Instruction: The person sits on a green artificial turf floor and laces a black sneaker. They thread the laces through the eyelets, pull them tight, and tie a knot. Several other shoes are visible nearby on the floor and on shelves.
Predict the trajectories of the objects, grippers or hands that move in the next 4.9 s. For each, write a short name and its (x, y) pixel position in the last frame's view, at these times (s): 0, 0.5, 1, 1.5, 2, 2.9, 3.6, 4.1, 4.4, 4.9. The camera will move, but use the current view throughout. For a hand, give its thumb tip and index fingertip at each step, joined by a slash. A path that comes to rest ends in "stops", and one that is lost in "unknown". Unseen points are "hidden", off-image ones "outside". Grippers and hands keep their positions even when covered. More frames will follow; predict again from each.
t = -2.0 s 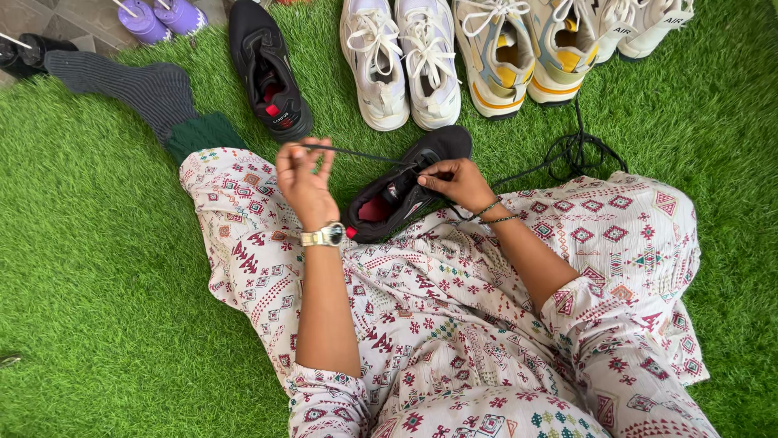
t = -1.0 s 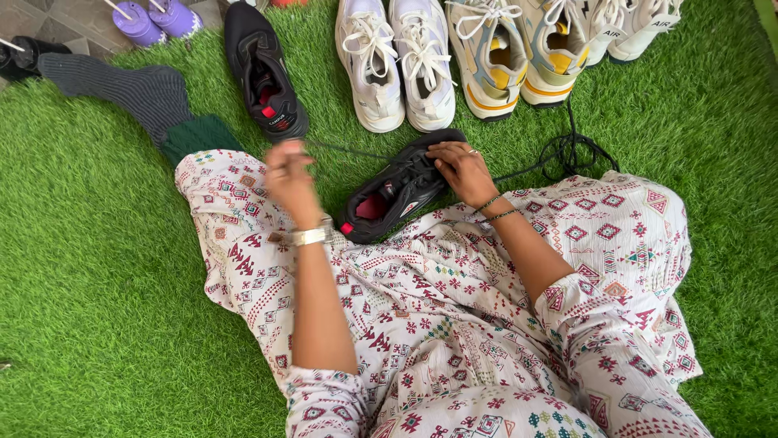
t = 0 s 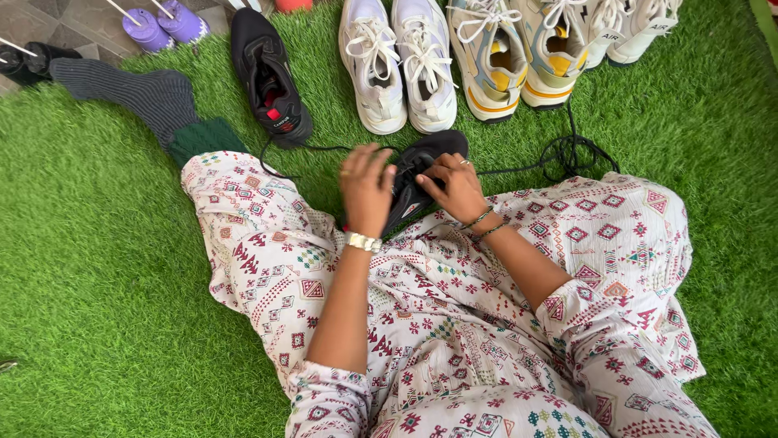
black sneaker: (411, 183) (412, 183) (400, 182) (404, 178) (374, 166) (418, 184) (416, 131) (415, 131) (413, 123) (414, 123)
black shoelace: (404, 168) (411, 175) (404, 181) (406, 178) (437, 141) (410, 169) (416, 131) (420, 130) (409, 123) (408, 124)
left hand: (392, 168)/(387, 150) (396, 170)/(398, 156) (376, 186)/(370, 184) (369, 183)/(370, 185) (364, 178)/(348, 163) (410, 189)/(394, 174) (403, 164)/(389, 143) (404, 157)/(392, 140) (397, 149)/(392, 138) (394, 151)/(390, 140)
right hand: (419, 183)/(426, 177) (420, 189)/(416, 187) (423, 181)/(430, 180) (428, 183)/(416, 181) (649, 81)/(622, 87) (434, 171)/(436, 161) (422, 168)/(433, 152) (454, 131)/(449, 132) (418, 146)/(413, 139) (407, 150)/(410, 147)

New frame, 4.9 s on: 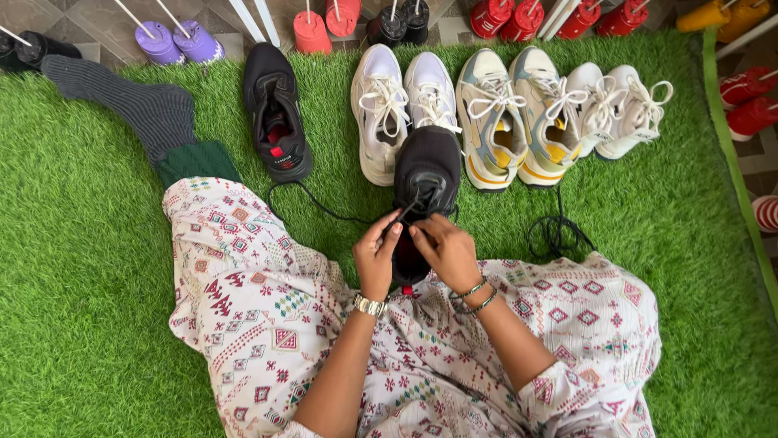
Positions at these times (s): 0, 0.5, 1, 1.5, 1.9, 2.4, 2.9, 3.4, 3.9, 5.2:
black shoelace: (417, 204) (416, 202) (416, 203) (418, 205) (413, 213) (416, 210) (419, 209) (359, 229) (397, 218) (377, 239)
left hand: (398, 226)/(395, 212) (402, 231)/(396, 213) (404, 228)/(399, 212) (403, 226)/(404, 214) (385, 221)/(389, 217) (398, 224)/(397, 210) (399, 224)/(404, 219) (220, 242)/(221, 246) (381, 230)/(382, 215) (354, 216)/(342, 226)
right hand: (414, 233)/(417, 229) (417, 225)/(419, 222) (417, 226)/(417, 220) (415, 227)/(417, 221) (418, 227)/(423, 220) (417, 231)/(420, 218) (410, 233)/(420, 230) (417, 236)/(429, 239) stops

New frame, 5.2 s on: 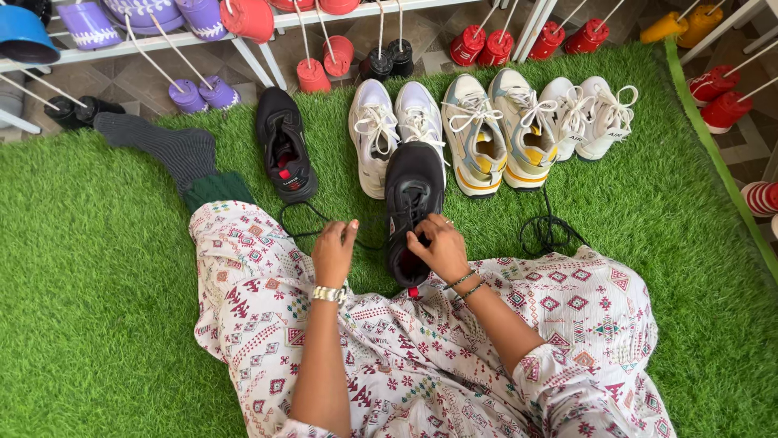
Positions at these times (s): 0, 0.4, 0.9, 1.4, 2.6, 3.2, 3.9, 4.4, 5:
black shoelace: (377, 241) (394, 229) (412, 236) (418, 228) (411, 217) (410, 218) (414, 217) (417, 214) (477, 228)
left hand: (355, 221)/(345, 232) (371, 244)/(372, 226) (322, 243)/(326, 233) (401, 251)/(400, 233) (410, 233)/(407, 230) (414, 230)/(409, 229) (417, 229)/(415, 224) (416, 237)/(415, 224) (412, 239)/(389, 210)
right hand: (408, 236)/(420, 235) (386, 290)/(380, 265) (491, 238)/(480, 253) (452, 264)/(454, 258) (427, 238)/(426, 218) (429, 236)/(427, 221) (434, 229)/(427, 222) (445, 217)/(442, 221) (719, 234)/(718, 229)

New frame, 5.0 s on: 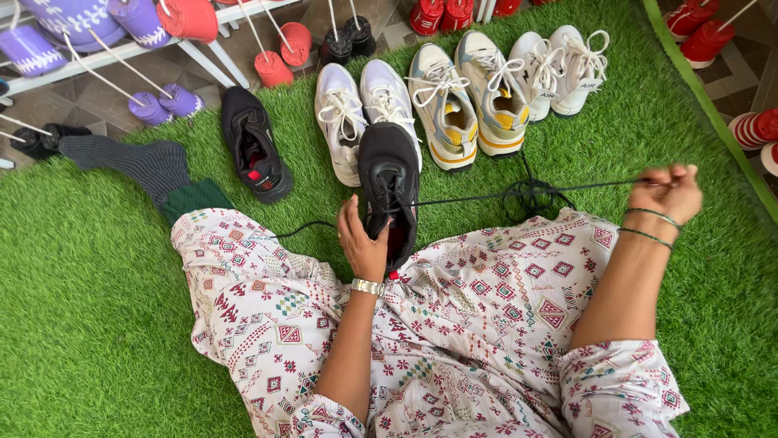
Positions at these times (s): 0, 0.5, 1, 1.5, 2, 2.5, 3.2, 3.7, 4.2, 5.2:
black shoelace: (456, 201) (393, 203) (423, 205) (473, 192) (404, 204) (387, 208) (387, 208) (365, 220) (367, 224) (390, 209)
left hand: (387, 222)/(357, 198) (379, 221)/(365, 207) (374, 228)/(357, 208) (377, 227)/(368, 221) (375, 228)/(369, 223) (371, 229)/(368, 222) (371, 223)/(372, 219) (291, 219)/(291, 214) (334, 221)/(325, 207) (376, 224)/(374, 215)
right hand: (693, 170)/(692, 165) (407, 211)/(414, 203) (483, 195)/(491, 196) (706, 140)/(689, 158) (443, 193)/(443, 193) (385, 227)/(388, 222) (384, 226)/(387, 219) (403, 224)/(402, 212) (400, 223)/(403, 212) (407, 225)/(418, 215)

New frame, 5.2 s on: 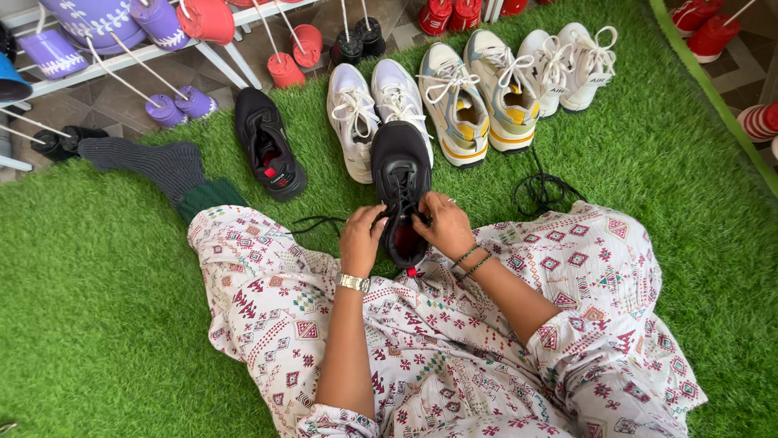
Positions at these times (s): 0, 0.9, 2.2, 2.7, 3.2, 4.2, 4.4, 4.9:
black shoelace: (399, 203) (396, 207) (391, 221) (400, 208) (401, 206) (405, 202) (405, 203) (449, 198)
left hand: (385, 219)/(382, 209) (395, 224)/(397, 222) (346, 217)/(337, 210) (413, 233)/(409, 222) (402, 223)/(401, 218) (405, 215)/(405, 211) (409, 218)/(404, 212) (409, 226)/(387, 197)
right hand: (416, 218)/(426, 209) (421, 224)/(416, 218) (415, 227)/(413, 230) (412, 229)/(414, 221) (416, 226)/(419, 205) (421, 222)/(418, 207) (423, 214)/(425, 209) (550, 143)/(540, 145)

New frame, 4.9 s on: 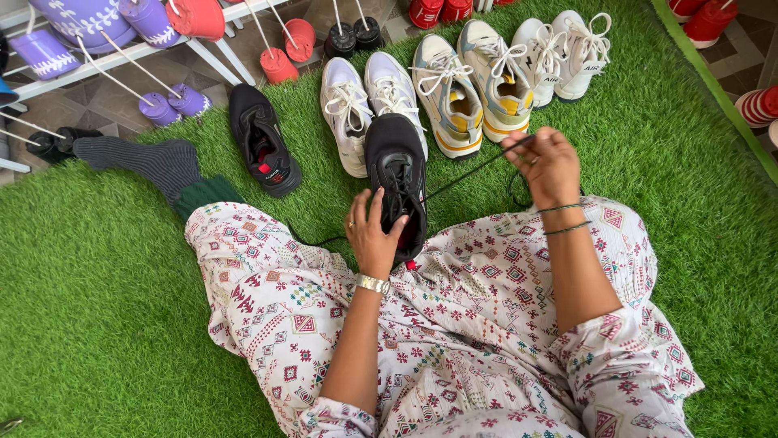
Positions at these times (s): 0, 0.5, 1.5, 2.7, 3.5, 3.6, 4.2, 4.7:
black sneaker: (397, 187) (397, 185) (396, 188) (389, 217) (391, 229) stops
black shoelace: (444, 189) (447, 194) (395, 198) (388, 208) (397, 223) (396, 223) (391, 221) (395, 214)
left hand: (404, 219)/(381, 190) (396, 220)/(386, 197) (384, 211)/(379, 214) (374, 214)/(385, 222) (412, 228)/(404, 207) (410, 227)/(403, 206) (410, 228)/(406, 216) (396, 220)/(397, 215)
right hand: (545, 130)/(535, 133) (567, 132)/(566, 127) (410, 199)/(412, 195) (412, 225)/(406, 208) (407, 234)/(412, 230) (396, 250)/(398, 239) (401, 228)/(403, 218) (416, 206)/(406, 210)

